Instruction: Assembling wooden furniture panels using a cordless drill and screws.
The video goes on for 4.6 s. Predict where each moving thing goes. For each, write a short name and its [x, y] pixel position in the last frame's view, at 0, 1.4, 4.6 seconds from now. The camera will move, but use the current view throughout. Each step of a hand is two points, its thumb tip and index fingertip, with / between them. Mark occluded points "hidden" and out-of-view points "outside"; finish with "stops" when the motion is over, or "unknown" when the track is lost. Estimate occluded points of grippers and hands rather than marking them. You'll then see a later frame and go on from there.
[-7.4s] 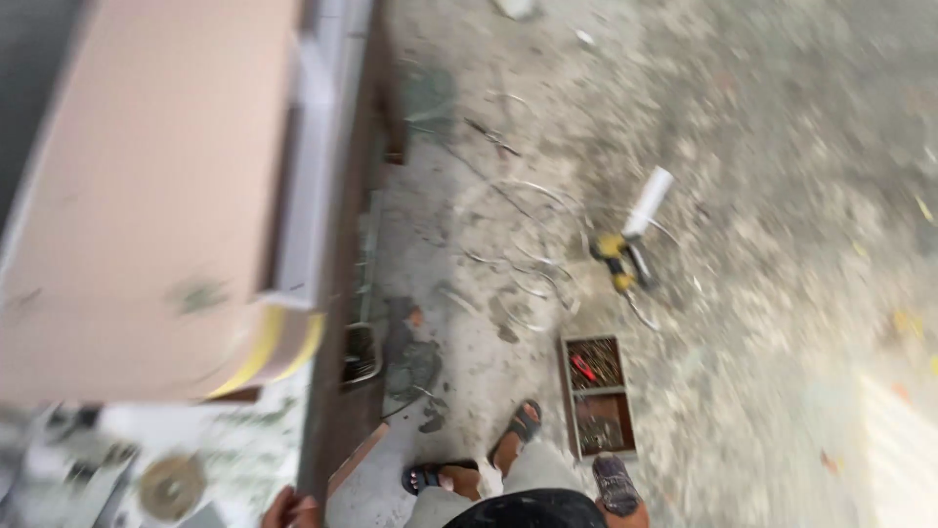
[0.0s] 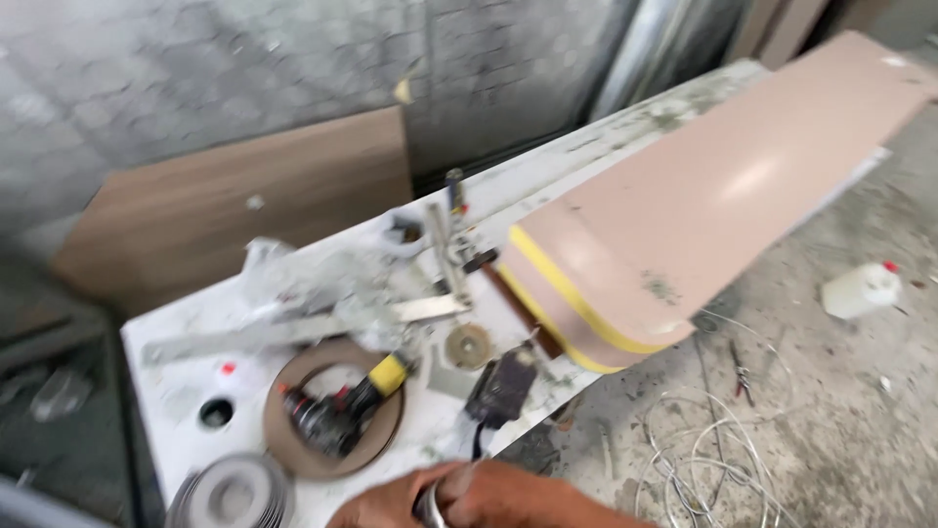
dark purple impact driver: [503, 387] [503, 387] [727, 181]
clear screw jar with metal rim: [432, 506] [457, 407] [457, 407]
left hand: outside/[462, 484] [462, 378]/[477, 380] [579, 331]/[588, 329]

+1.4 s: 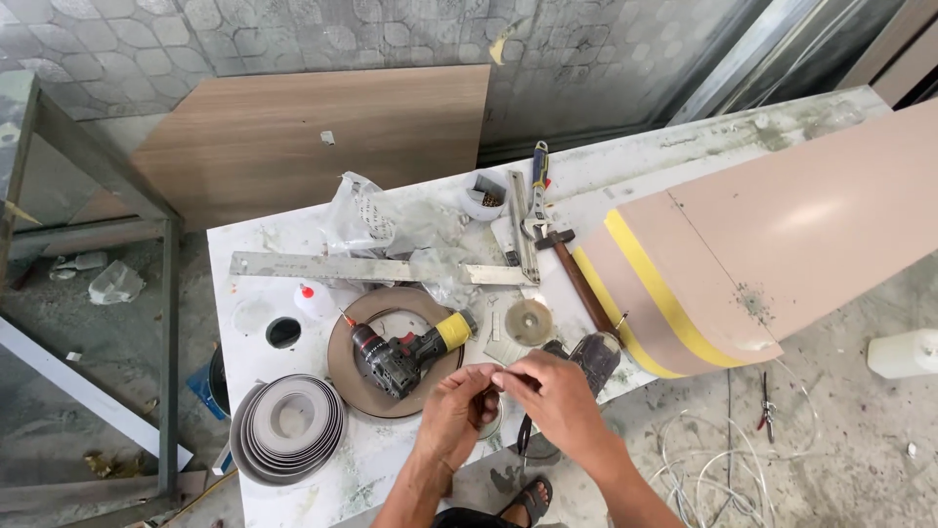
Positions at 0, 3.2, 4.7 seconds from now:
dark purple impact driver: [591, 362] [794, 208] hidden
left hand: [478, 368]/[494, 372] [600, 336]/[609, 336] [707, 197]/[711, 203]
right hand: [497, 382]/[505, 374] [796, 273]/[779, 274] unknown

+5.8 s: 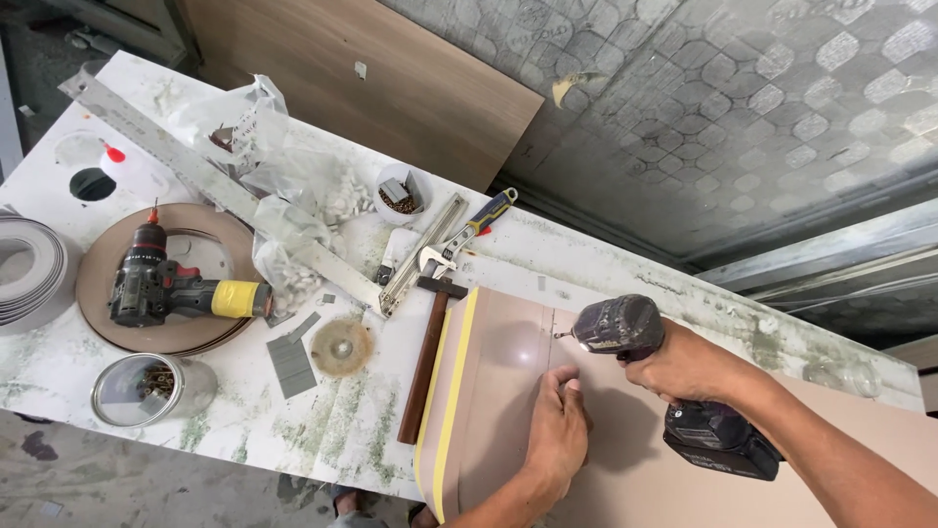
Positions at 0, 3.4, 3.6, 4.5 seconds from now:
dark purple impact driver: [623, 329] hidden outside outside
left hand: [573, 382]/[577, 377] outside outside outside

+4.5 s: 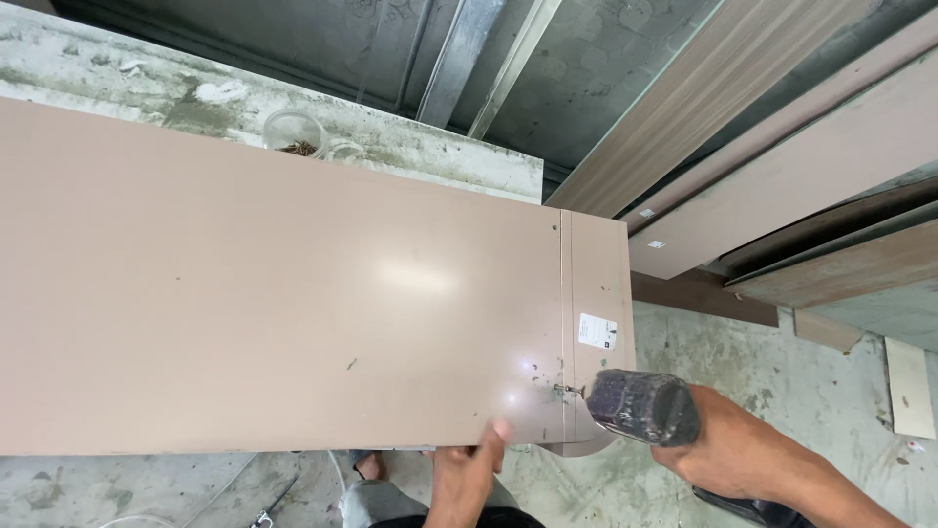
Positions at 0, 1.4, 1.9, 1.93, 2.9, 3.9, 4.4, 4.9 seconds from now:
dark purple impact driver: [642, 408] [679, 348] [659, 313] [658, 309] [630, 267] [587, 178] [581, 183] [577, 189]
small screw: hidden hidden [547, 301] [552, 301] [540, 270] [520, 231] [533, 225] [533, 224]
left hand: [509, 433]/[496, 438] [453, 446]/[464, 413] [543, 296]/[552, 287] [546, 294]/[553, 286] [525, 263]/[535, 263] [558, 246]/[559, 241] [557, 282]/[501, 248] [559, 277]/[506, 247]
right hand: [654, 445]/[661, 445] [660, 409]/[670, 384] [638, 346]/[638, 319] [636, 344]/[636, 317] [616, 303]/[609, 278] [609, 216]/[611, 199] [606, 210]/[596, 196] [605, 207]/[604, 196]

